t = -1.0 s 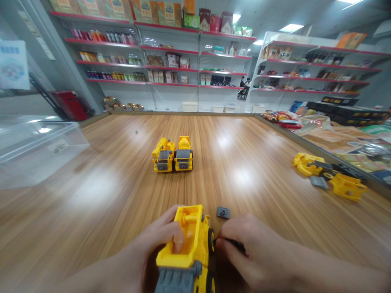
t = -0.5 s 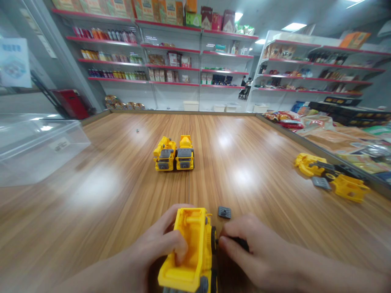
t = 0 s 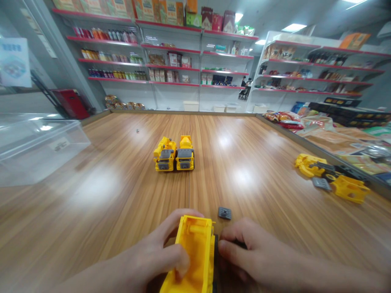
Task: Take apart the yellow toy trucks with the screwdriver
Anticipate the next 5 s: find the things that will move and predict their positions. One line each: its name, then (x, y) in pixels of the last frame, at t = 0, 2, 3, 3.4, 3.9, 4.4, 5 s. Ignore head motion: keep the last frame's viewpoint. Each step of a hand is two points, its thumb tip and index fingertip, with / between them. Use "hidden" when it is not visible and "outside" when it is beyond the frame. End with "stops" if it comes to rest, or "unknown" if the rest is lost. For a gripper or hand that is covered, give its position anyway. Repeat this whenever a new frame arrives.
yellow toy dump truck: (191, 259) (195, 242) (194, 243) (194, 244) (193, 244) (193, 244) (189, 227)
black screwdriver: (237, 243) (233, 225) (232, 224) (234, 226) (233, 224) (241, 214) (233, 206)
black and yellow toy wheel: (216, 247) (215, 227) (213, 225) (213, 225) (213, 225) (213, 224) (207, 222)
black and yellow toy wheel: hidden (221, 269) (219, 264) (218, 267) (217, 267) (218, 267) (208, 229)
small gray plastic plate: (225, 213) (225, 213) (225, 213) (225, 213) (225, 213) (225, 213) (218, 198)
left hand: outside/(189, 286) outside/(191, 251) outside/(193, 246) outside/(189, 247) outside/(190, 246) outside/(189, 247) (177, 244)/(187, 209)
right hand: (219, 246)/(235, 273) (223, 227)/(224, 232) (222, 227)/(225, 233) (222, 226)/(227, 237) (219, 226)/(219, 229) (229, 215)/(228, 220) (224, 204)/(225, 210)

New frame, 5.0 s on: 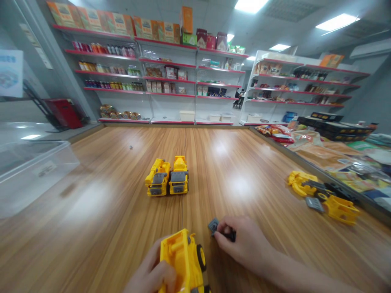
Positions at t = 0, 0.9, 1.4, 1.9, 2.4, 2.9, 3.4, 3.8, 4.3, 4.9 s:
yellow toy dump truck: (182, 265) (171, 221) (173, 285) (159, 275) (152, 250) (150, 244) (148, 242) (148, 242) (150, 244) (159, 264)
black screwdriver: (229, 235) (221, 215) (221, 252) (227, 256) (226, 238) (217, 236) hidden hidden hidden hidden
black and yellow toy wheel: (201, 257) (195, 206) (197, 260) (204, 257) (213, 238) (204, 249) stops
black and yellow toy wheel: (201, 275) (191, 226) outside outside (176, 252) (173, 242) (170, 239) (171, 239) (173, 241) (181, 268)
black and yellow toy wheel: hidden hidden hidden hidden hidden (150, 281) (148, 279) (148, 278) (150, 280) outside
small gray plastic plate: (213, 225) (209, 212) stops
left hand: (168, 290)/(180, 241) (168, 239)/(175, 207) outside/(167, 290) outside/(148, 249) (139, 261)/(148, 222) (140, 251)/(152, 214) (139, 247)/(149, 217) (140, 249)/(151, 213) (141, 250)/(152, 207) (147, 271)/(167, 232)
right hand: (219, 233)/(220, 239) (216, 216)/(219, 229) (205, 262)/(199, 245) (212, 267)/(204, 244) (215, 244)/(208, 232) (207, 240)/(199, 229) (199, 249)/(191, 242) (195, 265)/(187, 243) (197, 264)/(189, 253) (197, 272)/(199, 274)

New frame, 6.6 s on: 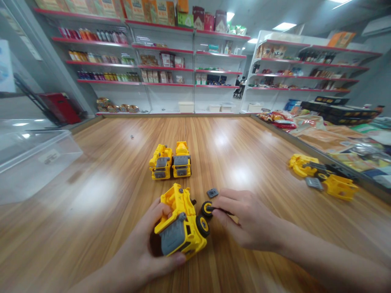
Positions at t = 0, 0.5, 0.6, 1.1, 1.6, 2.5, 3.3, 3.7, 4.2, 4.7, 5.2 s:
yellow toy dump truck: (180, 223) (181, 227) (181, 228) (184, 238) (183, 233) (184, 234) stops
black screwdriver: (225, 212) (224, 230) (224, 230) (227, 236) (217, 232) (221, 232) (223, 235) stops
black and yellow toy wheel: (203, 225) (205, 232) (204, 232) (208, 241) (206, 235) (208, 238) (207, 236) (208, 239) stops
left hand: (182, 257)/(177, 223) (185, 262)/(174, 233) (185, 262)/(174, 233) (188, 257)/(182, 216) (187, 266)/(178, 234) (191, 267)/(181, 235) (190, 265)/(186, 238) (190, 266)/(185, 237) (176, 225)/(184, 203) (174, 225)/(183, 208) (186, 245)/(185, 212)
right hand: (218, 213)/(218, 219) (217, 234)/(221, 241) (216, 233)/(223, 242) (218, 240)/(228, 251) (216, 236)/(215, 238) (219, 241)/(218, 242) (208, 244)/(217, 242) (217, 239)/(228, 249) (217, 240)/(222, 247) stops

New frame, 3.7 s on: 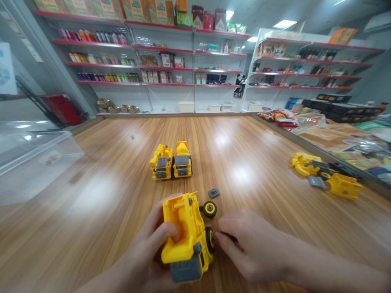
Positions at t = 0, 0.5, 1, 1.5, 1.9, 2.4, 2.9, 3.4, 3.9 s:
black screwdriver: (229, 236) (228, 235) (228, 236) (226, 236) (225, 238) (225, 237) (237, 207) (235, 206) (232, 209)
black and yellow toy wheel: (210, 240) (210, 241) (210, 241) (210, 240) (210, 240) (214, 242) (230, 207) (228, 209) (227, 205)
left hand: (192, 267)/(187, 238) (177, 226)/(185, 203) (175, 226)/(184, 209) (188, 246)/(186, 213) (183, 244)/(182, 214) (175, 222)/(186, 205) (186, 240)/(188, 212) (192, 279)/(181, 242) (189, 272)/(180, 229)
right hand: (219, 240)/(231, 250) (219, 240)/(224, 248) (220, 242)/(224, 250) (220, 241)/(223, 249) (227, 254)/(216, 241) (226, 259)/(218, 241) (239, 214)/(239, 209) (237, 208)/(234, 207) (230, 211)/(227, 209)

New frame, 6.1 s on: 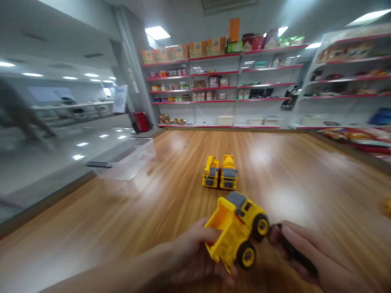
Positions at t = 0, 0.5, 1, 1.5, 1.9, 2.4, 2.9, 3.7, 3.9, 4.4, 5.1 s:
yellow toy dump truck: (236, 230) (237, 239) (239, 246) (242, 259) (235, 257) (233, 252) (231, 252) stops
black screwdriver: hidden (288, 250) (289, 255) (291, 277) (287, 265) (277, 257) (285, 259) stops
black and yellow toy wheel: (261, 226) (264, 234) (267, 239) (267, 252) (261, 247) (260, 241) (260, 245) stops
left hand: (228, 243)/(245, 240) (238, 250)/(246, 240) (242, 271)/(246, 235) (235, 250)/(242, 226) (229, 240)/(239, 228) (231, 225)/(248, 244) (230, 226)/(249, 235) (230, 226)/(248, 231) (229, 226)/(247, 234) (228, 226)/(246, 237) (228, 227)/(244, 233)

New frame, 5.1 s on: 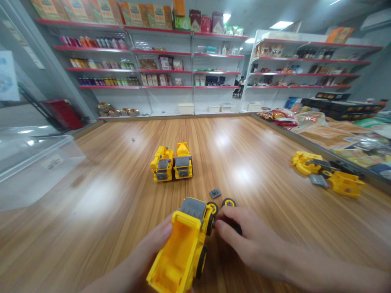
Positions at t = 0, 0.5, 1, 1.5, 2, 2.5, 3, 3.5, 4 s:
black screwdriver: (233, 225) (234, 227) (234, 229) (230, 230) (230, 230) (244, 200) (241, 220) (241, 218) (236, 215)
black and yellow toy wheel: (210, 225) (211, 225) (211, 225) (211, 226) (213, 226) (229, 198) (230, 221) (227, 220) (227, 211)
left hand: (176, 221)/(198, 217) (176, 222)/(199, 221) (176, 223)/(199, 224) (176, 226)/(199, 223) (175, 224)/(196, 218) (170, 215)/(199, 245) (173, 218)/(199, 242) (171, 217)/(200, 249) (174, 218)/(198, 239)
right hand: (218, 225)/(223, 239) (218, 222)/(227, 241) (219, 225)/(227, 242) (211, 242)/(212, 222) (215, 242)/(217, 229) (234, 208)/(234, 200) (240, 229)/(235, 221) (240, 221)/(238, 221) (234, 219)/(235, 221)

